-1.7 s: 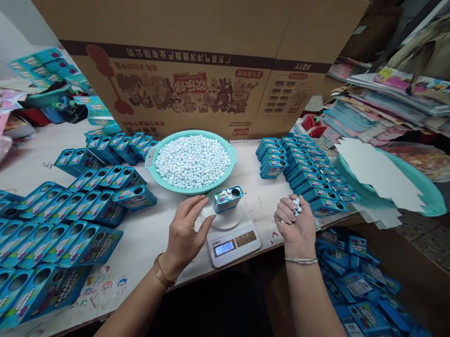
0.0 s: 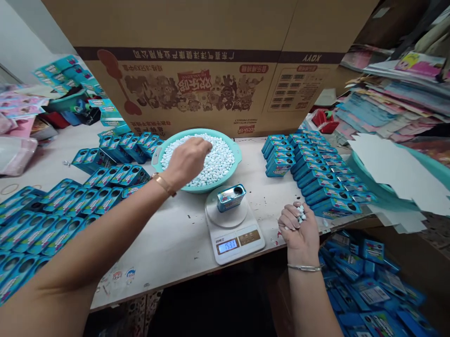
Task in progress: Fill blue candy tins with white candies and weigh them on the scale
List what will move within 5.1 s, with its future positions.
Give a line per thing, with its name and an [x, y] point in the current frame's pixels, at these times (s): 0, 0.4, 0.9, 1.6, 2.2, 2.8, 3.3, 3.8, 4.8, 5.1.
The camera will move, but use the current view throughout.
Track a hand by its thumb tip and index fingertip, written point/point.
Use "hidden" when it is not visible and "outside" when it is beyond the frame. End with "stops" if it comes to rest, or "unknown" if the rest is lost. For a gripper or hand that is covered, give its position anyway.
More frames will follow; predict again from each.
blue candy tin: [231, 198] [231, 198] [231, 198] [231, 198] [233, 198] [239, 198] [262, 184] [281, 173] stops
blue candy tin: [134, 191] [134, 191] [134, 191] [134, 191] [134, 191] [134, 191] [134, 191] [178, 192] [234, 193] [231, 195]
handful of white candies: [301, 213] [302, 214] [302, 215] [303, 218] [308, 221] [316, 225] [311, 235] [302, 231] [303, 237] [296, 232]
left hand: [205, 152]/[208, 154] [186, 135]/[189, 136] [197, 150]/[194, 154] [207, 167]/[206, 171] [236, 189]/[236, 186] [244, 198]/[247, 182] [296, 172]/[305, 166] [162, 193]/[148, 169] [233, 198]/[230, 182] [209, 208]/[217, 201]
right hand: [300, 204]/[301, 210] [301, 204]/[302, 208] [302, 204]/[302, 209] [303, 208]/[303, 212] [307, 210]/[307, 214] [315, 214]/[314, 220] [310, 224]/[308, 230] [293, 221]/[296, 226] [299, 226]/[300, 231] [293, 222]/[295, 227]

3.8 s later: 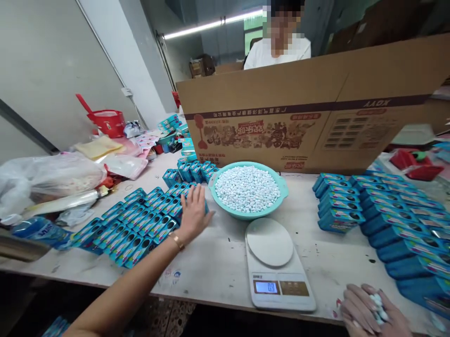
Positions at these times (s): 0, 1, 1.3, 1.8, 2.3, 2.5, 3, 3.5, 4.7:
blue candy tin: [232, 213] [279, 226] [276, 227] [276, 227] [276, 227] [276, 226] [280, 224] [277, 234] [291, 234]
handful of white candies: [378, 307] [379, 316] [365, 303] [368, 303] [376, 298] [368, 273] [341, 221] [324, 234] [302, 235]
left hand: [214, 210]/[209, 189] [278, 231]/[275, 213] [251, 235]/[259, 230] [239, 213]/[247, 206] [271, 223]/[267, 197] [283, 224]/[278, 197] [284, 231]/[287, 209] [281, 240]/[285, 227] [286, 231]/[316, 213]
right hand: [361, 286]/[367, 296] [371, 296]/[374, 304] [360, 287]/[365, 295] [361, 288]/[366, 296] [367, 279]/[373, 287] [362, 257]/[369, 266] [337, 208]/[341, 214] [321, 223]/[326, 231] [305, 224]/[307, 228]

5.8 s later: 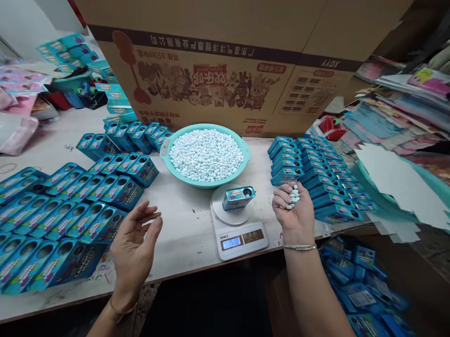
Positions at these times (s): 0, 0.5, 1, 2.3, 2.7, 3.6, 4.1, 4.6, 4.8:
blue candy tin: [238, 198] [238, 198] hidden hidden [249, 195] [279, 186] [294, 182] stops
blue candy tin: [104, 226] [104, 226] [104, 226] [104, 226] [104, 226] hidden hidden [124, 226] [155, 223]
handful of white candies: [293, 197] [283, 181] [269, 178] [268, 177] [278, 177] [349, 244] [330, 240] [309, 236] [314, 239]
left hand: [163, 217]/[149, 202] [206, 219]/[202, 202] [252, 193]/[259, 187] [264, 187]/[263, 190] [255, 184]/[253, 188] [307, 180]/[315, 170] [112, 220]/[74, 208] [116, 235]/[117, 218] [157, 232]/[155, 215]
right hand: [293, 182]/[295, 187] [283, 164]/[283, 173] [272, 159]/[272, 168] [272, 159]/[269, 169] [280, 163]/[282, 171] [346, 244]/[348, 252] unknown

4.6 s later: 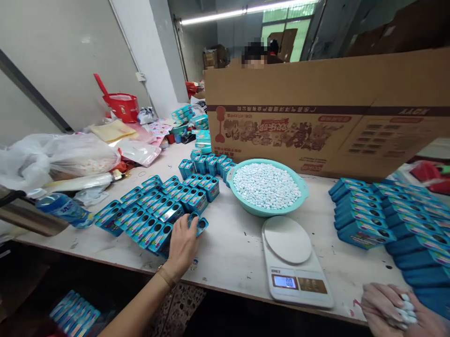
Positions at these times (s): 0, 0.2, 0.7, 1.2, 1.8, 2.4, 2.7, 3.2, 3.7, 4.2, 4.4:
blue candy tin: [198, 227] [222, 231] [298, 227] [293, 224] [293, 222] [297, 223] [298, 221] [304, 223] [304, 219] [300, 222] [306, 225]
blue candy tin: [222, 194] [222, 194] [222, 194] [235, 231] [229, 229] stops
handful of white candies: [406, 311] [415, 319] outside [391, 290] [356, 220] [335, 209] [331, 208] [332, 209] [333, 209] [352, 215] [394, 244]
left hand: [193, 232]/[196, 219] [224, 238]/[225, 224] [304, 238]/[308, 223] [234, 235]/[234, 225] [304, 225]/[302, 199] [309, 224]/[312, 207] [308, 222]/[311, 204] [315, 221]/[323, 215] [309, 221]/[319, 212] [301, 226]/[306, 211] [302, 226]/[312, 208]
right hand: [387, 294]/[409, 305] [402, 298]/[420, 312] [444, 324]/outside [392, 272]/[397, 282] [358, 204]/[358, 211] [340, 192]/[338, 200] [337, 191]/[336, 199] [337, 194]/[337, 199] [335, 195]/[336, 200] [352, 201]/[355, 206] [391, 226]/[397, 234]

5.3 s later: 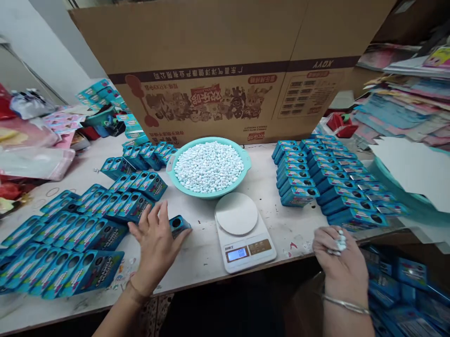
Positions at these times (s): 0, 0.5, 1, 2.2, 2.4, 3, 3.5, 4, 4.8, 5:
blue candy tin: [177, 227] [239, 202] [238, 205] [244, 197] [244, 197] [238, 204] [239, 204] [239, 204] [244, 202] [246, 201]
handful of white candies: [340, 242] [322, 232] [302, 221] [258, 183] [256, 184] [298, 190] [292, 194] [272, 184] [264, 183] [267, 182]
left hand: [187, 223]/[170, 202] [239, 209]/[236, 198] [198, 216]/[154, 188] [247, 204]/[243, 176] [248, 204]/[240, 174] [240, 210]/[233, 184] [228, 215]/[232, 203] [229, 217]/[234, 205] [249, 204]/[253, 189] [251, 204]/[259, 188]
right hand: [335, 232]/[344, 234] [316, 219]/[324, 224] [302, 206]/[306, 211] [262, 164]/[260, 172] [260, 165]/[258, 175] [297, 175]/[299, 181] [291, 178]/[293, 186] [274, 166]/[273, 177] [266, 164]/[265, 176] [269, 163]/[268, 174]

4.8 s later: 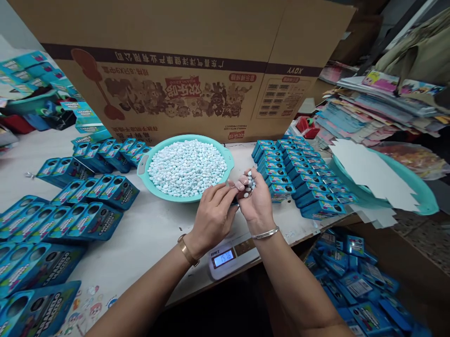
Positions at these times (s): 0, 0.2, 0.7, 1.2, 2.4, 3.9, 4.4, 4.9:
blue candy tin: [230, 204] [232, 203] [234, 202] [225, 205] [291, 198] [281, 203] stops
blue candy tin: [41, 311] [41, 311] [41, 311] [41, 311] [41, 311] [22, 324] [109, 284] [228, 207]
handful of white candies: [250, 183] [252, 182] [256, 179] [305, 208] [333, 242] hidden [291, 234] [282, 239]
left hand: [235, 206]/[239, 190] [237, 205]/[245, 188] [230, 206]/[238, 198] [221, 208]/[221, 190] [292, 208]/[296, 181] [18, 313]/outside [96, 302]/[98, 280] [230, 216]/[217, 186]
right hand: [251, 164]/[251, 176] [254, 163]/[253, 174] [256, 164]/[256, 174] [304, 196]/[309, 203] [333, 234]/[339, 239] unknown

